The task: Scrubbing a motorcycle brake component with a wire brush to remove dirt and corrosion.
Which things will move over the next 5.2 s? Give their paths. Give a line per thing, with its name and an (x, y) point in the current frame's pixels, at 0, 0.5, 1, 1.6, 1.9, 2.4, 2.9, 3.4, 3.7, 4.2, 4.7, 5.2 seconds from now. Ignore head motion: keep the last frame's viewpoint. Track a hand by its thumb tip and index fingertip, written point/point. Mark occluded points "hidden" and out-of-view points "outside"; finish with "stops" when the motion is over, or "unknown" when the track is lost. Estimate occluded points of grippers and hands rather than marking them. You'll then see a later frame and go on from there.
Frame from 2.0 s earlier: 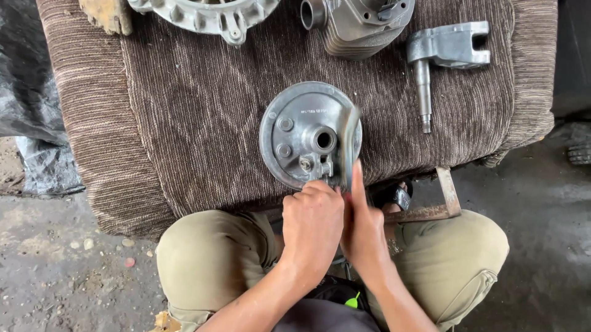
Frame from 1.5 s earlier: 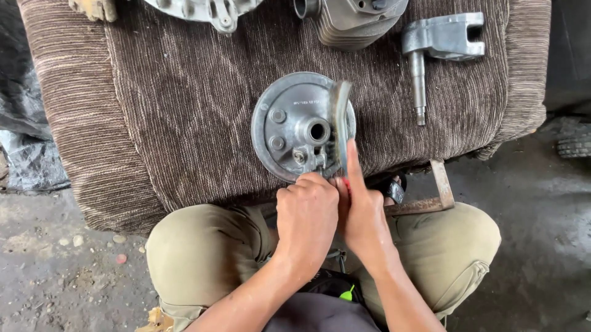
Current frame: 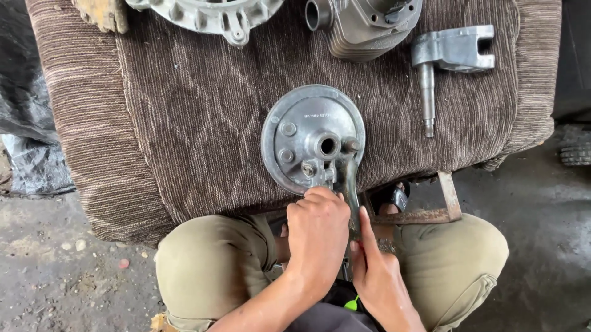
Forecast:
wire brush with red handle: (355, 219) (357, 212) (350, 184) (351, 187) (353, 187) (351, 203) (355, 227) (356, 208) (356, 169) (353, 182) (358, 226) (372, 176)
left hand: (335, 191)/(305, 200) (334, 192)/(307, 201) (324, 197)/(306, 196) (335, 190)/(310, 202) (335, 191)/(309, 199) (336, 191)/(306, 198) (324, 200)/(306, 196) (328, 193)/(306, 198) (320, 199)/(306, 200) (324, 194)/(304, 200) (326, 193)/(305, 197) (337, 189)/(307, 196)
right hand: (354, 245)/(366, 207) (355, 241)/(367, 202) (347, 225)/(366, 177) (347, 225)/(366, 176) (351, 221)/(368, 177) (349, 236)/(364, 193) (355, 252)/(364, 211) (357, 239)/(369, 196) (355, 200)/(367, 160) (358, 214)/(367, 172) (357, 250)/(373, 211) (366, 186)/(390, 156)

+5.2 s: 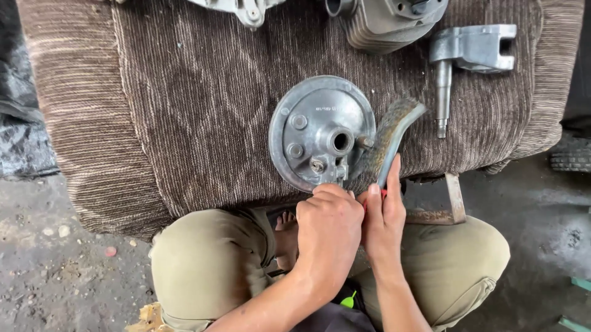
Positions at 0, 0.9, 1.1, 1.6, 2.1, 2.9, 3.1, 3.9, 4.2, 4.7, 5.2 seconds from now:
wire brush with red handle: (382, 175) (371, 182) (379, 168) (365, 190) (364, 203) (382, 170) (362, 212) (361, 185) (363, 179) (359, 151) (360, 170)
left hand: (346, 188)/(313, 193) (345, 191)/(317, 192) (341, 195)/(318, 193) (343, 193)/(319, 193) (345, 189)/(316, 191) (351, 186)/(317, 194) (347, 189)/(318, 202) (337, 192)/(313, 199) (331, 196)/(314, 200) (321, 200)/(314, 196) (333, 198)/(317, 198)
right hand: (375, 186)/(402, 155) (361, 195)/(389, 168) (366, 186)/(395, 157) (357, 206)/(384, 179) (351, 220)/(380, 186) (369, 195)/(396, 157) (356, 244)/(378, 201) (366, 218)/(375, 173) (368, 211)/(376, 164) (363, 189)/(375, 142) (367, 198)/(368, 155)

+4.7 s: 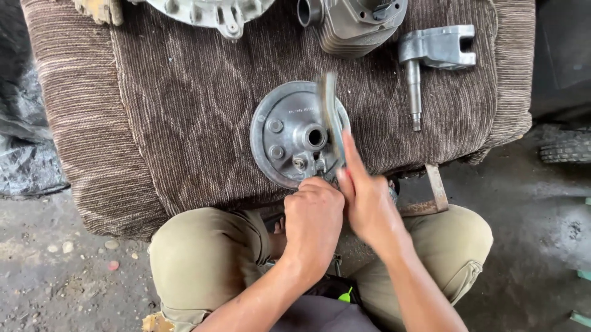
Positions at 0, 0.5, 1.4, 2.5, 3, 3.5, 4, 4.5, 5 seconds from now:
round silver brake backing plate: (300, 135) (300, 138) (301, 135) (302, 133) (295, 147) (297, 143) (300, 131) (300, 131) (304, 134)
wire brush with red handle: (338, 145) (341, 163) (349, 207) (486, 180) (463, 234) (451, 210) (347, 211) (344, 161) (327, 120)
left hand: (307, 193)/(300, 190) (319, 191)/(304, 193) (326, 183)/(300, 191) (338, 198)/(314, 205) (340, 201)/(300, 211) (344, 192)/(305, 203) (331, 185)/(309, 205) (327, 188)/(307, 199) (306, 202)/(315, 208)
right hand: (344, 179)/(352, 136) (348, 188)/(347, 148) (354, 231)/(359, 192) (458, 190)/(481, 171) (470, 232)/(456, 228) (438, 234)/(426, 225) (355, 237)/(356, 208) (351, 187)/(352, 152) (342, 150)/(338, 115)

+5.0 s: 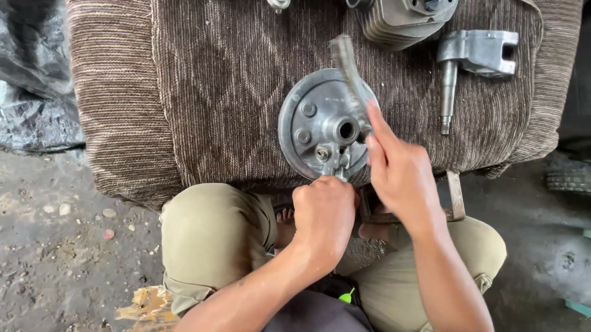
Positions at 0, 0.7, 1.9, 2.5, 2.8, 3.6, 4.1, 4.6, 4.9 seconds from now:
round silver brake backing plate: (329, 126) (330, 128) (324, 139) (324, 139) (324, 137) (324, 142) (324, 139) (331, 131) (342, 130)
wire brush with red handle: (362, 113) (410, 127) (355, 96) (386, 125) (461, 114) (421, 161) (382, 124) (410, 131) (441, 160)
left hand: (322, 197)/(330, 204) (330, 196)/(328, 203) (308, 183)/(309, 189) (312, 183)/(308, 191) (307, 189)/(306, 196) (330, 176)/(297, 191) (301, 190)/(306, 195) (338, 174)/(328, 180) (387, 209)/(358, 191)
right hand: (373, 146)/(374, 108) (404, 152)/(413, 112) (367, 120)/(356, 87) (395, 147)/(392, 112) (450, 140)/(474, 105) (435, 176)/(427, 156) (403, 154)/(392, 121) (422, 158)/(417, 122) (443, 192)/(452, 153)

